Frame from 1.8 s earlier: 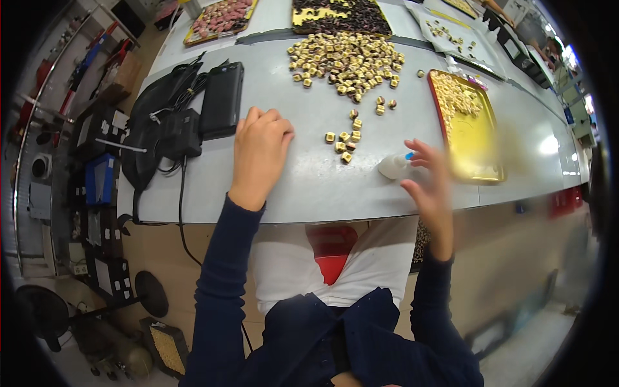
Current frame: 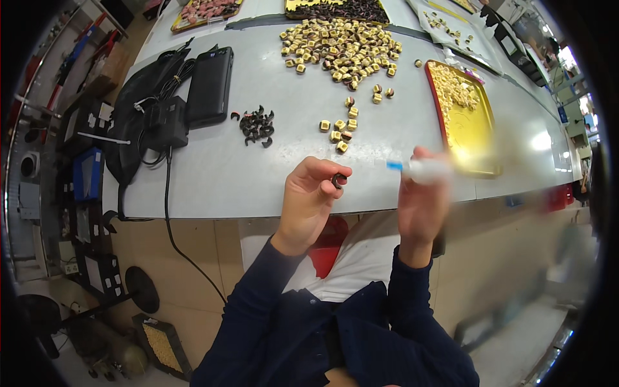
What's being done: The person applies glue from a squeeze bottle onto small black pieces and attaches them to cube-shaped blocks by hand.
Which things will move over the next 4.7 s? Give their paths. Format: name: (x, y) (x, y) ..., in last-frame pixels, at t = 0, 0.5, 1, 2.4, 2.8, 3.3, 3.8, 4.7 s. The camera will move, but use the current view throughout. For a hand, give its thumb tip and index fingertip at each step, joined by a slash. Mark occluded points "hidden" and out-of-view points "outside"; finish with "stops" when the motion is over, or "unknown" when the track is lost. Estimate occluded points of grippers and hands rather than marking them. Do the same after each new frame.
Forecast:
translucent glue squeeze bottle with blue nozzle: (424, 170) (411, 178) (409, 179) (401, 147) stops
small black curved piece: (338, 180) (339, 186) (341, 186) (324, 174) (324, 172) (324, 176) (332, 181) (346, 193)
cream cube block: hidden hidden hidden hidden hidden hidden (424, 175) (354, 194)
left hand: (326, 185)/(332, 171) (330, 199)/(329, 180) (330, 198)/(333, 182) (300, 185)/(313, 169) (297, 181)/(311, 165) (305, 183)/(312, 169) (318, 191)/(322, 178) (346, 204)/(338, 193)
right hand: (445, 175)/(431, 155) (442, 177)/(422, 159) (439, 178)/(419, 160) (394, 155)/(415, 137) (453, 126)/(459, 123) (451, 121)/(449, 117) (429, 175)/(431, 160) (359, 197)/(355, 178)

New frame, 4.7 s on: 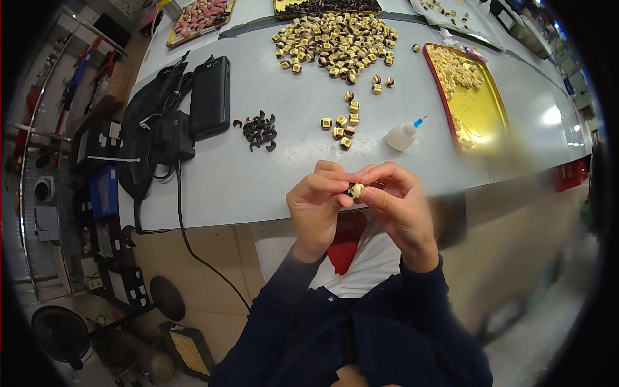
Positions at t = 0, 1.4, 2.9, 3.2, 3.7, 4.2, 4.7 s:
translucent glue squeeze bottle with blue nozzle: (400, 137) (400, 137) (403, 158) (400, 159) (403, 159) (405, 158) (404, 138)
small black curved piece: (350, 191) (338, 111) stops
cream cube block: (358, 191) (338, 109) stops
small black curved piece: hidden hidden (342, 184) (343, 185) (342, 187) (343, 186) (329, 183)
left hand: (352, 202)/(343, 191) (278, 149)/(274, 147) (348, 190)/(340, 158) (353, 192)/(340, 161) (352, 194)/(336, 165) (351, 194)/(332, 163) (337, 193)/(316, 154)
right hand: (365, 193)/(360, 174) (371, 151)/(371, 127) (421, 151)/(405, 147) (417, 152)/(402, 148) (421, 152)/(406, 149) (423, 150)/(410, 149) (400, 151)/(422, 130)

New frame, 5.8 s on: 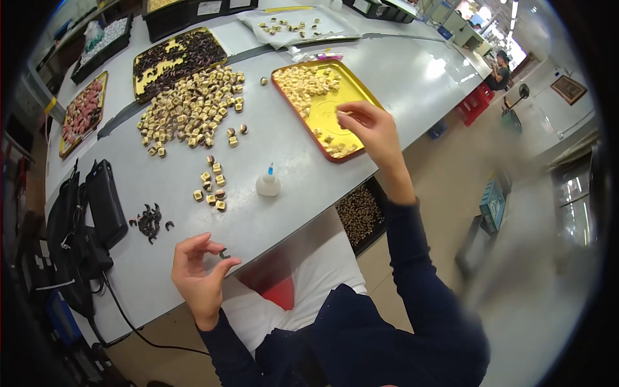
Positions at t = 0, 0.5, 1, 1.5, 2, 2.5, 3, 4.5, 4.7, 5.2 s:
translucent glue squeeze bottle with blue nozzle: (268, 184) (268, 184) (268, 184) (268, 184) (268, 184) (268, 184) (268, 184) (277, 202) stops
small black curved piece: (223, 254) (229, 261) (234, 261) (231, 264) (227, 264) (240, 223) (224, 210) stops
cream cube block: (341, 117) (248, 247) (243, 256) (236, 262) (230, 263) (238, 224) (223, 208) stops
small black curved piece: (169, 224) (169, 224) (169, 224) (169, 224) (169, 224) (169, 227) (179, 236) (242, 252) stops
left hand: (237, 260)/(208, 235) (245, 266)/(213, 245) (255, 264)/(227, 242) (253, 265)/(224, 243) (250, 262)/(225, 249) (171, 232)/(163, 219) (179, 239)/(175, 232) (256, 256)/(236, 239) stops
right hand: (337, 126)/(338, 118) (257, 249)/(250, 238) (254, 255)/(249, 245) (253, 257)/(248, 248) (246, 257)/(238, 248) (254, 222)/(242, 215) (274, 212)/(265, 198) (295, 191)/(276, 190) stops

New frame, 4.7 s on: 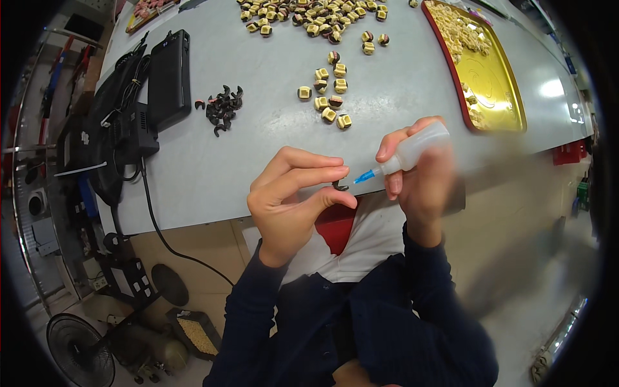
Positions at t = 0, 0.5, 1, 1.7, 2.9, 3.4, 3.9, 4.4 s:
translucent glue squeeze bottle with blue nozzle: (419, 147) (420, 146) (423, 145) (434, 125) (400, 116) stops
small black curved piece: (339, 186) (338, 187) (342, 185) (317, 167) (318, 186) (335, 195) (361, 164) (342, 122)
cream cube block: hidden hidden hidden hidden (468, 141) (344, 196) (364, 171) (342, 120)
left hand: (352, 195)/(342, 168) (351, 198)/(339, 169) (346, 188)/(347, 165) (330, 183)/(319, 153) (333, 201)/(321, 170) (348, 211)/(339, 184) (272, 163)/(259, 148) (225, 136)/(219, 128)
right hand: (444, 146)/(413, 131) (446, 145)/(414, 132) (448, 144)/(417, 131) (432, 131)/(440, 115) (464, 139)/(463, 118) (352, 195)/(350, 171) (361, 176)/(348, 151) (349, 141)/(356, 98)

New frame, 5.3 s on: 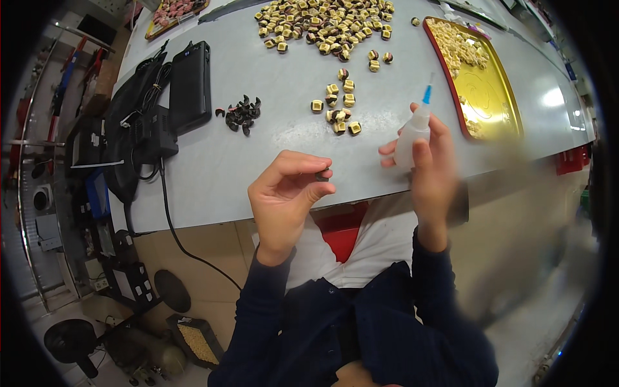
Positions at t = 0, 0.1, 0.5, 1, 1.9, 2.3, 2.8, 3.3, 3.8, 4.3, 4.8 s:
translucent glue squeeze bottle with blue nozzle: (413, 138) (414, 147) (423, 146) (416, 156) (417, 154) (424, 150) (425, 133) (418, 132) stops
small black curved piece: (322, 175) (323, 174) (333, 183) (339, 188) (345, 189) (337, 188) (312, 173) (307, 174) (322, 180) (332, 191) (338, 199)
cream cube block: hidden hidden hidden hidden hidden hidden hidden hidden (468, 102) (358, 191) (345, 199)
left hand: (333, 185)/(325, 164) (334, 184)/(325, 162) (349, 194)/(334, 169) (355, 199)/(341, 175) (360, 206)/(344, 178) (353, 203)/(340, 175) (318, 196)/(313, 163) (313, 196)/(309, 162) (337, 193)/(325, 168) (345, 206)/(336, 180) (349, 215)/(344, 190)
right hand: (412, 141)/(414, 112) (415, 150)/(410, 125) (455, 150)/(422, 127) (438, 154)/(414, 141) (438, 153)/(417, 143) (444, 150)/(423, 140) (417, 140)/(440, 116) (480, 103)/(482, 96) (469, 106)/(470, 96) (362, 197)/(360, 178) (352, 200)/(345, 183)

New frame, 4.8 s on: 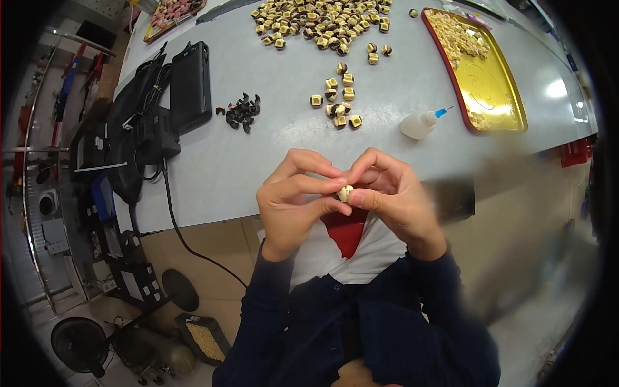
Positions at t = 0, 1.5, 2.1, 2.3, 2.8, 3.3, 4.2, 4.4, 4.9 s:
small black curved piece: (339, 193) (350, 97) hidden hidden hidden hidden hidden hidden hidden
cream cube block: (346, 193) (354, 96) hidden hidden hidden hidden hidden hidden hidden
left hand: (351, 209)/(344, 184) (255, 134)/(249, 131) (257, 125)/(253, 118) (258, 123)/(255, 118) (264, 111)/(259, 107) (260, 114)/(258, 106) (255, 123)/(253, 119) (272, 115)/(265, 105) (271, 133)/(265, 125)
right hand: (353, 194)/(346, 177) (353, 105)/(349, 80) (351, 196)/(350, 188) (338, 168)/(337, 153) (356, 160)/(357, 144) (361, 161)/(364, 148) (364, 156)/(363, 145) (370, 155)/(369, 145) (403, 188)/(402, 180)

